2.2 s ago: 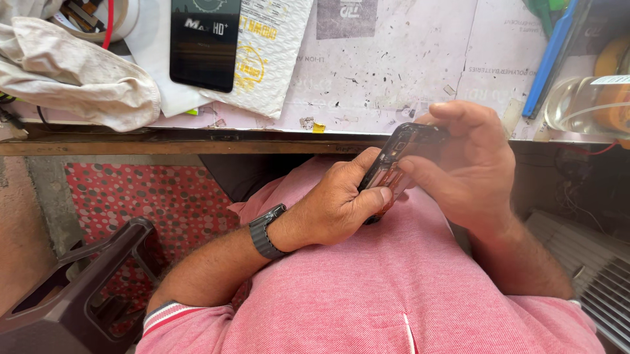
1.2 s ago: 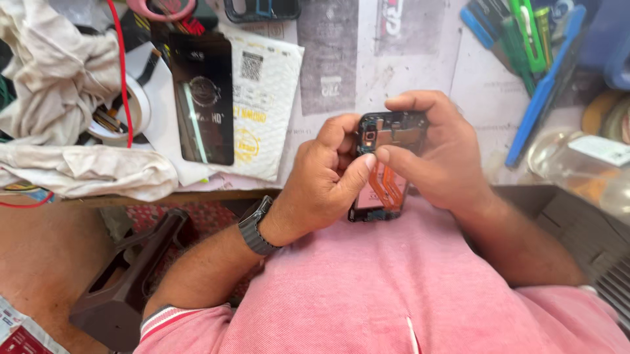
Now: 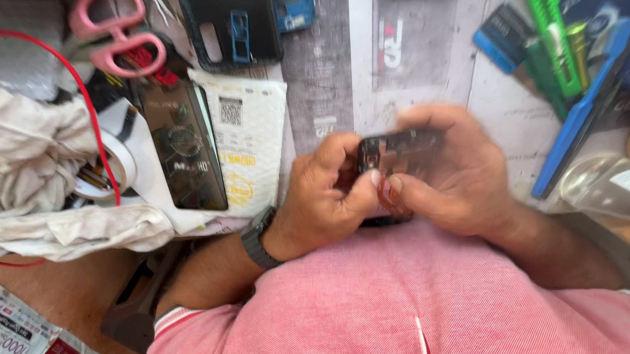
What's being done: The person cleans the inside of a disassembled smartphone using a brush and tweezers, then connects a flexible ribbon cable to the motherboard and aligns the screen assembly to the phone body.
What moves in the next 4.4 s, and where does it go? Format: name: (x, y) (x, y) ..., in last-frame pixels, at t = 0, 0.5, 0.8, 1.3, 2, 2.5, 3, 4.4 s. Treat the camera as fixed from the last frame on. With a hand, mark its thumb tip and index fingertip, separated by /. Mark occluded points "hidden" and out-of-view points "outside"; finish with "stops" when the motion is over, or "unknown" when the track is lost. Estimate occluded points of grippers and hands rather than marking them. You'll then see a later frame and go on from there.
disassembled smartphone: (394, 177) (370, 159) (365, 156) (354, 144) (353, 137) (352, 141) (353, 140) (403, 186)
left hand: (375, 168)/(370, 144) (345, 158)/(332, 134) (336, 155)/(326, 133) (320, 154)/(309, 129) (318, 161)/(302, 138) (318, 167)/(306, 145) (322, 165)/(312, 145) (379, 188)/(385, 152)
right hand: (386, 175)/(398, 105) (410, 220)/(447, 110) (409, 211)/(414, 130) (410, 204)/(406, 148) (414, 183)/(410, 164) (416, 179)/(411, 165) (418, 179)/(414, 162) (405, 184)/(428, 116)

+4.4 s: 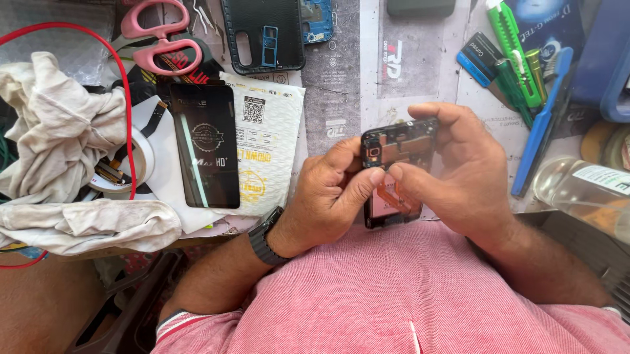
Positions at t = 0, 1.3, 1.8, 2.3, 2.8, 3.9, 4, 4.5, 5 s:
left hand: (377, 173)/(382, 141) (372, 167)/(376, 145) (376, 164)/(377, 143) (377, 166)/(378, 146) (377, 166)/(384, 149) (378, 170)/(381, 157) (379, 169)/(381, 156) (375, 166)/(375, 145) (372, 166)/(370, 145)
right hand: (398, 171)/(415, 112) (381, 184)/(420, 101) (386, 181)/(409, 109) (393, 171)/(408, 122) (394, 174)/(406, 136) (391, 174)/(403, 149) (390, 173)/(402, 148) (390, 178)/(397, 137) (407, 174)/(403, 141)

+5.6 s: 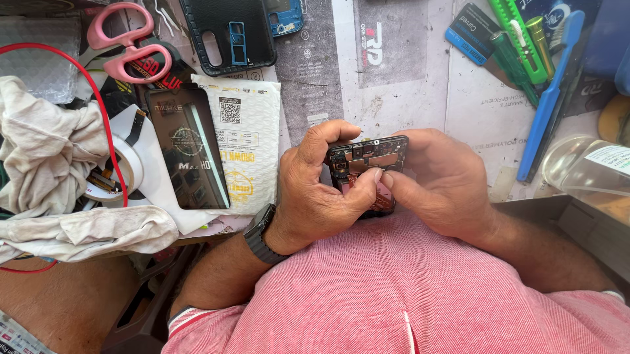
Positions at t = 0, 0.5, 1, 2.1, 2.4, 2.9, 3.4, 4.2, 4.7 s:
disassembled smartphone: (368, 175) (366, 174) (370, 175) (369, 169) (367, 155) (367, 189) (361, 181) (365, 188) (366, 185)
left hand: (373, 170)/(352, 129) (375, 169)/(351, 129) (372, 172)/(358, 134) (358, 156)/(347, 117) (338, 153)/(326, 93) (346, 186)/(367, 144) (348, 165)/(379, 119) (356, 175)/(404, 114) (357, 177)/(396, 109)
right hand: (389, 177)/(386, 145) (389, 174)/(385, 147) (390, 170)/(390, 150) (387, 159)/(384, 128) (407, 173)/(389, 131) (395, 190)/(359, 169) (398, 186)/(388, 167) (389, 185)/(379, 178) (403, 183)/(381, 163)

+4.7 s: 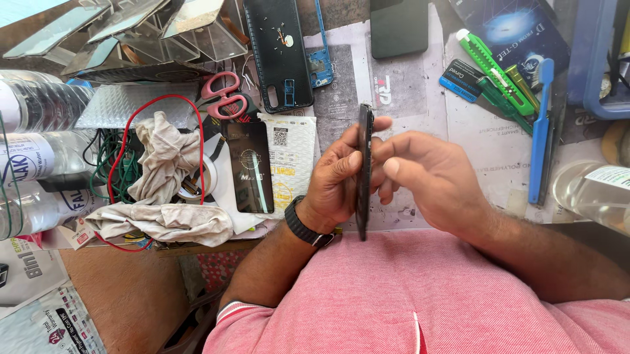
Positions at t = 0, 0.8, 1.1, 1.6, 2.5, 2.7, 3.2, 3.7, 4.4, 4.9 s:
disassembled smartphone: (364, 170) (397, 149) (397, 154) (398, 154) (382, 148) (358, 164) (360, 170) (356, 169) (357, 179) (356, 179)
left hand: (353, 155)/(385, 120) (365, 167)/(372, 127) (384, 166)/(376, 130) (382, 164)/(373, 131) (360, 150)/(363, 123) (354, 147)/(361, 129) (344, 148)/(370, 142) (342, 146)/(369, 139) (346, 159)/(373, 145) (344, 156)/(376, 145)
right hand: (390, 167)/(376, 156) (424, 142)/(401, 131) (410, 146)/(387, 142) (408, 145)/(386, 142) (409, 163)/(402, 136) (375, 193)/(370, 156) (377, 175)/(368, 166) (371, 173)/(364, 167) (374, 173)/(367, 175) (374, 170)/(367, 172)

